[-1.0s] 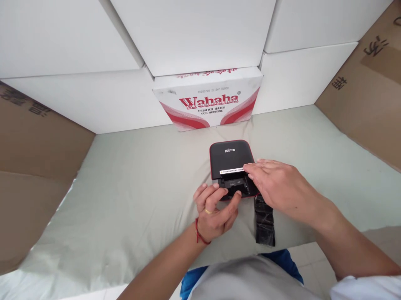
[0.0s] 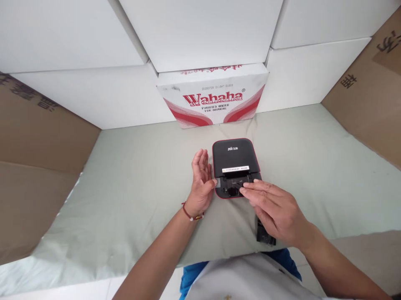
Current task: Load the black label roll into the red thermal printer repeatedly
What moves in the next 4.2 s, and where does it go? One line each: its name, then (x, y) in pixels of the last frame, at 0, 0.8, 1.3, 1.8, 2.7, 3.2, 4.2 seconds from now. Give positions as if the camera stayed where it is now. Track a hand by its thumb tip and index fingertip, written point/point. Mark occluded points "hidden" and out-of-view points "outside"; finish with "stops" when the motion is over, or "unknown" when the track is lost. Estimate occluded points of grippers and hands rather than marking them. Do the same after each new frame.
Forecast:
black label roll: hidden (232, 167) (297, 195) (291, 228) stops
black label roll: (264, 233) (264, 233) (264, 233) (278, 224) (233, 165) (235, 168) hidden
left hand: (219, 179)/(202, 151) (218, 180)/(213, 155) (218, 180)/(214, 156) (217, 180)/(214, 157) (231, 195)/(236, 185) (240, 204)/(249, 188) (246, 212)/(259, 194)
right hand: (256, 202)/(237, 195) (238, 162)/(235, 160) (299, 184)/(294, 180) (275, 220)/(264, 211) (237, 160)/(231, 155) (251, 130)/(245, 113) (260, 172)/(248, 179)

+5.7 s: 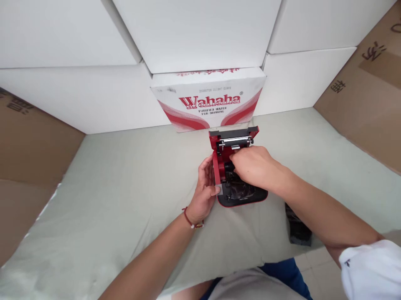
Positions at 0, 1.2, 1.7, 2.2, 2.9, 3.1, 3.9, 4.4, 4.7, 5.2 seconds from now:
black label roll: (298, 227) (294, 198) (279, 191) (236, 171) (233, 172) (234, 173) hidden hidden hidden (232, 175)
black label roll: (234, 177) (267, 226) stops
left hand: (222, 188)/(213, 156) (220, 185)/(213, 159) (218, 184)/(213, 159) (232, 213)/(231, 195) (236, 208)/(253, 205) (235, 206)/(252, 207) (233, 208)/(248, 207) (215, 187)/(200, 156) (217, 187)/(202, 154) (216, 187)/(205, 156)
right hand: (238, 164)/(237, 168) (291, 187)/(283, 181) (277, 184)/(267, 177) (239, 162)/(229, 158) (252, 134)/(244, 127) (246, 146)/(236, 129) (254, 182)/(248, 186) (256, 206)/(243, 199) (258, 205)/(244, 200) (236, 163)/(234, 166)

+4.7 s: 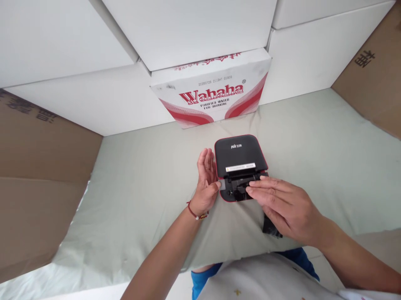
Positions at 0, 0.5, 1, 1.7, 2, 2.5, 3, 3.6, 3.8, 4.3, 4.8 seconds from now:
red and black thermal printer: (241, 167) (235, 160) (241, 160) (241, 161) (239, 159) (238, 160) (239, 161) (241, 166) (239, 166) (242, 166) (241, 163)
black label roll: hidden (235, 171) (274, 185) (308, 230) stops
black label roll: (270, 227) (270, 227) (273, 215) (275, 207) (266, 193) (236, 165) (237, 169) hidden hidden hidden (237, 169)
left hand: (222, 182)/(206, 149) (221, 182)/(210, 151) (221, 181)/(211, 150) (220, 181)/(212, 151) (221, 180)/(213, 151) (243, 206)/(244, 189) (246, 204)/(261, 197) (246, 202)/(255, 194) (245, 202)/(256, 193) (224, 181)/(206, 151) (226, 181)/(214, 149)
right hand: (263, 200)/(248, 195) (241, 157)/(240, 160) (281, 172)/(273, 160) (279, 194)/(271, 189) (272, 184)/(258, 168) (243, 155)/(237, 153) (248, 130)/(241, 108) (270, 176)/(255, 174) (269, 177)/(252, 170) (271, 199)/(249, 194) (259, 187)/(245, 181)

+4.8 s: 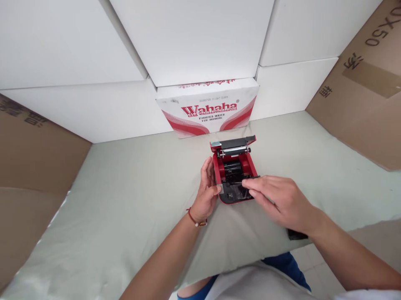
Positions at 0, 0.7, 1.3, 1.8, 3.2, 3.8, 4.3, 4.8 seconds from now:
black label roll: (296, 234) (296, 234) (289, 201) (283, 196) (231, 175) (233, 174) hidden hidden
black label roll: (233, 173) (262, 172) (263, 210) stops
left hand: (222, 186)/(211, 157) (221, 184)/(213, 159) (221, 184)/(214, 159) (222, 184)/(214, 159) (220, 194)/(218, 177) (236, 208)/(247, 199) (233, 207)/(247, 203) (211, 179)/(207, 160)
right hand: (253, 189)/(241, 184) (266, 171)/(261, 164) (293, 183)/(286, 181) (288, 184)/(280, 181) (237, 163)/(231, 165) (248, 137)/(243, 123) (261, 180)/(243, 174) (257, 178)/(244, 175)

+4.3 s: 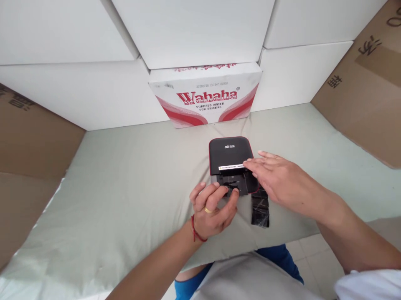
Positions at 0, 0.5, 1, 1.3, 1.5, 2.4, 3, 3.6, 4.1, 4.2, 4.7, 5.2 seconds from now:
black label roll: hidden hidden hidden (230, 164) (230, 167) (282, 187) (272, 210) stops
black label roll: (260, 207) (260, 207) (260, 207) (260, 207) (260, 207) (260, 207) (289, 202) (229, 160) (227, 164) (228, 164) hidden hidden
left hand: (229, 200)/(243, 196) (207, 171)/(203, 150) (216, 176)/(200, 139) (218, 177)/(206, 143) (217, 176)/(207, 143) (217, 178)/(210, 145) (206, 162)/(205, 148) (232, 196)/(241, 189) (235, 198)/(250, 191) (235, 197)/(248, 191) (234, 196)/(248, 192) (216, 180)/(204, 152)
right hand: (259, 173)/(240, 167) (255, 171)/(242, 168) (258, 200)/(240, 191) (256, 199)/(240, 189) (238, 163)/(230, 161) (285, 176)/(278, 170) (287, 197)/(271, 187) (232, 156)/(227, 152) (249, 123)/(246, 111) (244, 130)/(241, 118) (260, 169)/(248, 170) (256, 177)/(237, 167)

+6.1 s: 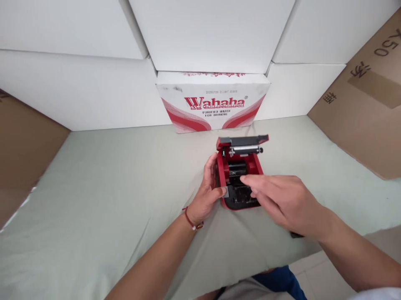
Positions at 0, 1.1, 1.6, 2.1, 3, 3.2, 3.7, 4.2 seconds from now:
black label roll: (296, 235) (296, 235) (293, 194) (283, 197) (239, 179) (240, 180) (244, 179) hidden
black label roll: (237, 173) (276, 203) (273, 217) stops
left hand: (227, 190)/(217, 154) (227, 188)/(218, 155) (226, 187)/(218, 155) (226, 187)/(218, 154) (226, 187)/(219, 157) (233, 204)/(236, 183) (245, 212)/(261, 211) (243, 203)/(252, 209)
right hand: (257, 189)/(239, 182) (284, 189)/(279, 183) (291, 185)/(281, 179) (278, 186)/(268, 184) (241, 164)/(234, 162) (239, 167)/(233, 164) (257, 137)/(250, 125) (270, 183)/(256, 176)

